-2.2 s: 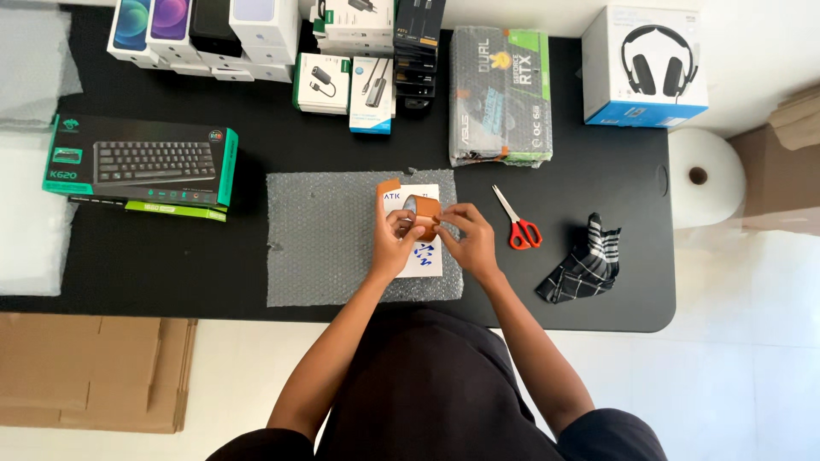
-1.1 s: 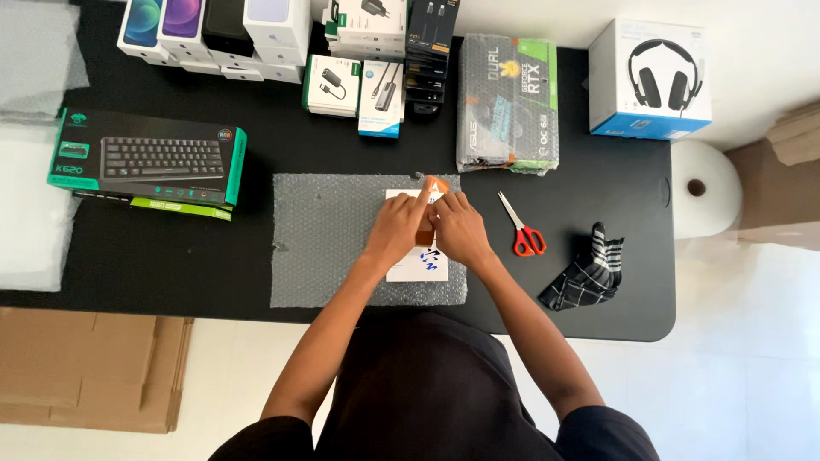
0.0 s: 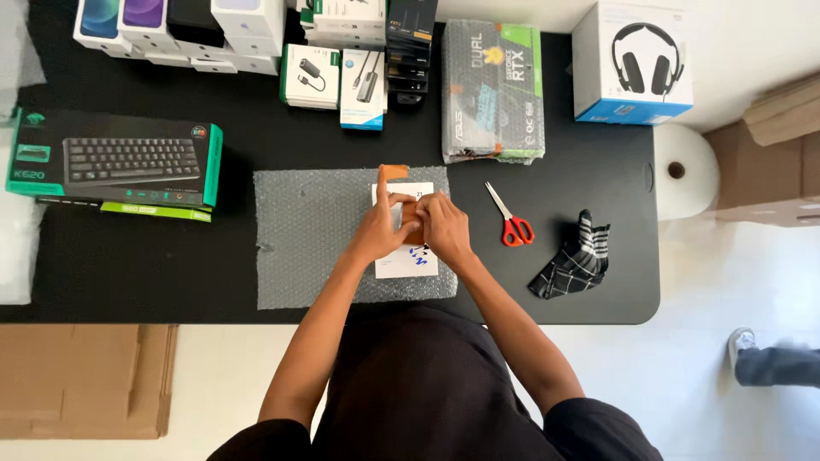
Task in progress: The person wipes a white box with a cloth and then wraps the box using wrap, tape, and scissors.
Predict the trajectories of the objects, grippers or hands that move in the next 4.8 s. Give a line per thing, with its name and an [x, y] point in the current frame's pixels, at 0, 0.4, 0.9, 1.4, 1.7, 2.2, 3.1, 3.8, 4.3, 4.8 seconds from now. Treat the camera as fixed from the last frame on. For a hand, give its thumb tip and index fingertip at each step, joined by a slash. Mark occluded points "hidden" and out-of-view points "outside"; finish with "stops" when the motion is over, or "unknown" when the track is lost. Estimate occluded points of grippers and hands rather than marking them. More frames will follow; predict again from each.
brown tape roll: [409, 223] [411, 224] [414, 220] [414, 220] [415, 220] [414, 220] [417, 221] [415, 222] [414, 222] [398, 208]
red-handled scissors: [510, 219] [510, 219] [510, 219] [508, 218] [495, 212] [469, 222] [464, 220] [506, 223] stops
wide brown tape strip: [395, 172] [399, 166] [397, 170] [401, 169] [406, 167] [408, 169] [410, 171] [396, 168] [398, 170] [423, 185]
narrow brown tape strip: hidden hidden hidden hidden hidden hidden hidden [415, 186] [415, 187] [453, 167]
left hand: [418, 226]/[381, 169] [420, 218]/[390, 167] [412, 200]/[389, 174] [416, 212]/[390, 172] [419, 216]/[393, 166] [421, 217]/[398, 170] [423, 217]/[401, 172] [421, 223]/[387, 167] [419, 226]/[388, 167] [418, 217]/[413, 171]
right hand: [416, 208]/[422, 212] [421, 203]/[428, 205] [428, 199]/[429, 185] [515, 241]/[526, 233] [500, 231]/[505, 218] [483, 240]/[472, 226] [477, 237]/[469, 225] [497, 245]/[516, 235] [427, 184]/[427, 174] [467, 167]/[464, 170]

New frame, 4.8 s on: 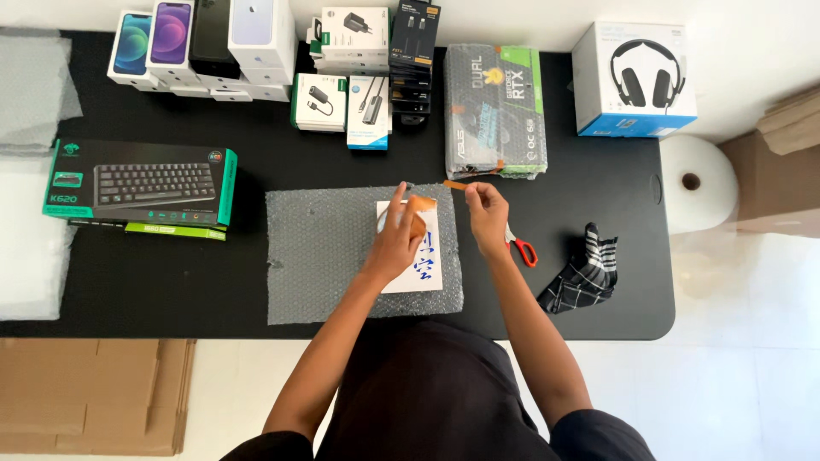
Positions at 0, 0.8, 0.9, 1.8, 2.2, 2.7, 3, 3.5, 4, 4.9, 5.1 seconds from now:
white box with blue lettering: [409, 246] [409, 246] [409, 246] [409, 246] [409, 246] [409, 246] [409, 246] [409, 246] [409, 246] [452, 236] [487, 219]
brown tape roll: [400, 227] [401, 226] [401, 226] [401, 226] [401, 226] [401, 226] [406, 240] [438, 224] [541, 215] [567, 213] [567, 213]
wide brown tape strip: [424, 204] [445, 203] [446, 203] [445, 211] [406, 190] [362, 211] [352, 208] [376, 196] [410, 205] [439, 211] [469, 197]
narrow brown tape strip: [455, 186] [433, 220] [434, 222] [436, 229] [406, 210] [368, 222] [359, 221] [380, 206] [411, 217] [444, 224] [471, 211]
left hand: [421, 235]/[413, 191] [436, 238]/[437, 198] [434, 239]/[438, 200] [436, 239]/[441, 206] [396, 220]/[401, 190] [397, 237]/[354, 216] [388, 237]/[352, 217] [409, 230]/[369, 203] [434, 236]/[410, 212] [481, 255]/[429, 213] [504, 251]/[463, 199]
right hand: [469, 185]/[466, 188] [434, 223]/[445, 230] [433, 224]/[445, 232] [456, 222]/[445, 234] [451, 239]/[449, 237] [424, 254]/[443, 250] [431, 227]/[429, 214] [440, 252]/[472, 207] [525, 218]/[554, 187] [464, 248]/[482, 222] [502, 229]/[514, 209]

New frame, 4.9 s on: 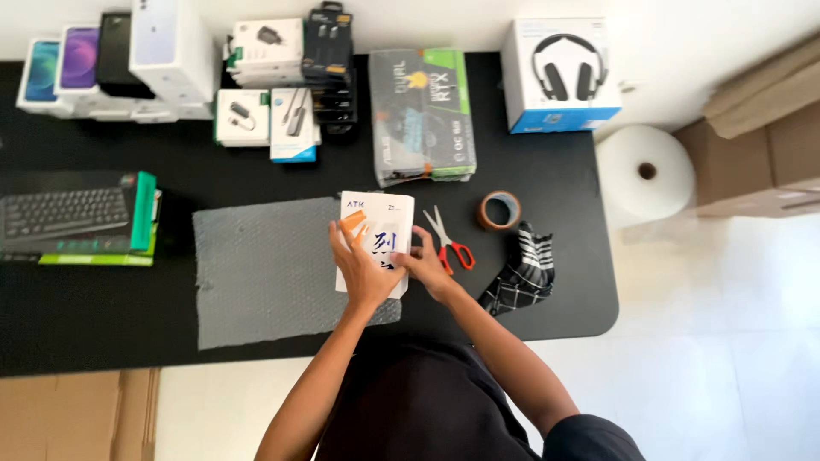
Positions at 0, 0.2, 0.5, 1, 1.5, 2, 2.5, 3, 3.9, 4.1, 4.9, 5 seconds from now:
white box with blue lettering: [375, 243] [410, 224] [459, 165] [456, 132] [459, 128] [389, 220] [352, 255] [315, 262] [317, 271] stops
bubble wrap sheet: [297, 270] [297, 270] [296, 267] [294, 269] [309, 263] [325, 264] [338, 264] [333, 264] [362, 270] [367, 268] [334, 263] [334, 264]
wide brown tape strip: [352, 219] [382, 203] [380, 243] [392, 264] [394, 257] [252, 262] [215, 265] [227, 240] [307, 239] [309, 247] stops
narrow brown tape strip: [359, 232] [385, 217] [382, 254] [391, 274] [391, 269] [305, 270] [218, 271] [224, 250] [302, 249] [304, 257] [311, 263] [310, 262]
left hand: [403, 261]/[340, 222] [423, 255]/[375, 205] [404, 271]/[378, 248] [403, 300]/[386, 264] [401, 287]/[387, 262] [278, 273]/[252, 266] [244, 283]/[209, 274] [240, 273]/[226, 249] [312, 274]/[300, 242] [312, 281]/[310, 255] [314, 274]/[304, 244] [315, 273]/[305, 245]
right hand: [390, 254]/[414, 227] [431, 232]/[445, 210] [477, 173]/[484, 165] [474, 130]/[479, 132] [472, 138]/[481, 152] [409, 236]/[420, 238] [369, 267]/[381, 261] [309, 293]/[343, 265] [362, 279]/[379, 261] [415, 286]/[444, 277] [337, 294]/[339, 268] [326, 302]/[333, 275]

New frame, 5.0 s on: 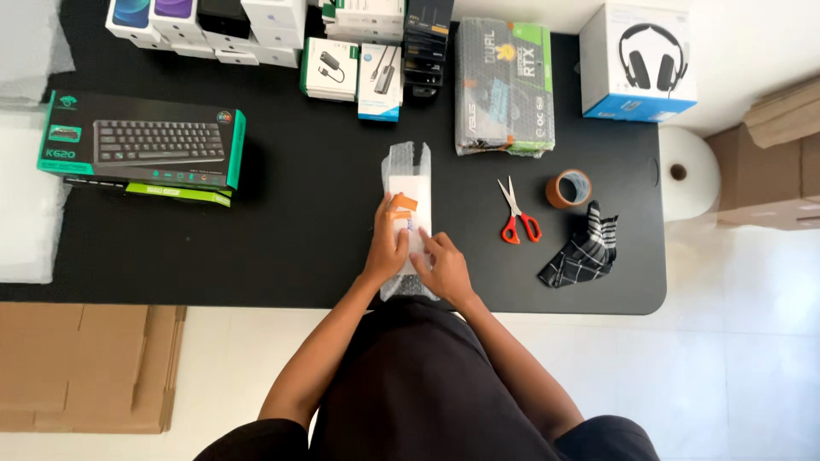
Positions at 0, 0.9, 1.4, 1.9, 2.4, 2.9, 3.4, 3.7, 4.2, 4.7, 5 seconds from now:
wide brown tape strip: [405, 201] [386, 234] [370, 229] [393, 232] [378, 232] [377, 226] [374, 190] [379, 190] [388, 186] stops
narrow brown tape strip: [401, 214] [381, 244] [371, 242] [391, 243] [378, 242] hidden hidden hidden [397, 197] [400, 194] [398, 191]
left hand: [404, 226]/[399, 197] [401, 253]/[381, 232] [396, 267]/[367, 234] [413, 268]/[398, 245] [399, 257]/[384, 228] [389, 244]/[390, 241] [385, 211]/[377, 175] [399, 215]/[389, 190] [419, 227]/[389, 178] [415, 228]/[395, 181] [413, 220]/[396, 182]
right hand: [413, 255]/[419, 230] [413, 262]/[421, 221] [403, 270]/[426, 214] [408, 256]/[435, 215] [407, 254]/[438, 217] [412, 248]/[432, 217] [416, 220]/[419, 195] [416, 214]/[413, 180] [415, 179]/[413, 153] [418, 256]/[416, 230] [423, 252]/[416, 226]

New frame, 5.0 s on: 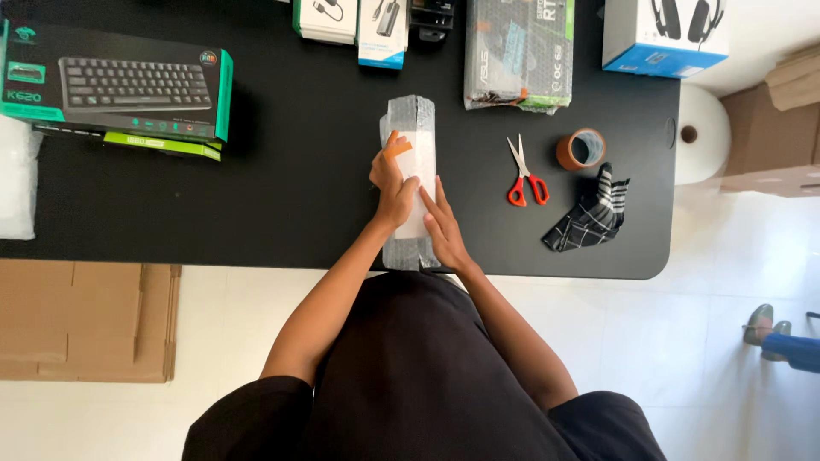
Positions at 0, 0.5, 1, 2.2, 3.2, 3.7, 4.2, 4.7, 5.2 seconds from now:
wide brown tape strip: [395, 138] [353, 159] hidden [404, 163] [403, 160] [402, 151] [403, 150] [441, 160] [441, 157]
narrow brown tape strip: [402, 147] [360, 167] [407, 205] [407, 178] [406, 174] [406, 166] [407, 160] [446, 176] [444, 171]
left hand: [417, 179]/[400, 137] [376, 180]/[360, 157] [401, 203]/[408, 185] [417, 183]/[411, 160] [416, 185]/[409, 156] [416, 174]/[406, 152] [414, 173]/[394, 171] [443, 178]/[451, 156] [447, 177]/[446, 160]
right hand: [427, 214]/[420, 187] [413, 221]/[425, 183] [441, 213]/[440, 147] [430, 188]/[436, 186] [421, 192]/[429, 186] [430, 187]/[440, 179] [441, 185]/[448, 176] [439, 184]/[446, 181] [457, 172]/[458, 164]

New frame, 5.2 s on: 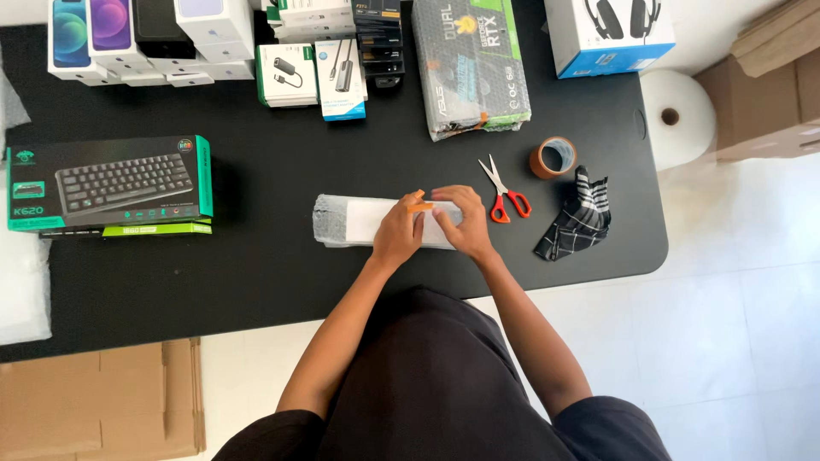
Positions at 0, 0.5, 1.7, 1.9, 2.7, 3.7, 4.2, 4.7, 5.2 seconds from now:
narrow brown tape strip: [422, 207] [424, 205] [447, 222] [446, 221] [445, 221] [444, 216] [436, 224] stops
left hand: [426, 213]/[422, 197] [427, 211]/[422, 196] [432, 219]/[427, 189] [433, 219]/[429, 190] [444, 224]/[432, 191] [427, 219]/[425, 188] [401, 239]/[414, 206] [399, 241]/[404, 195] [390, 226]/[411, 203]
right hand: [432, 208]/[432, 200] [432, 199]/[431, 199] [450, 220]/[451, 213] [449, 222]/[449, 212] [445, 213]/[451, 206] [439, 221]/[449, 193] [414, 194]/[407, 191] [413, 200]/[412, 179] [427, 215]/[432, 183]

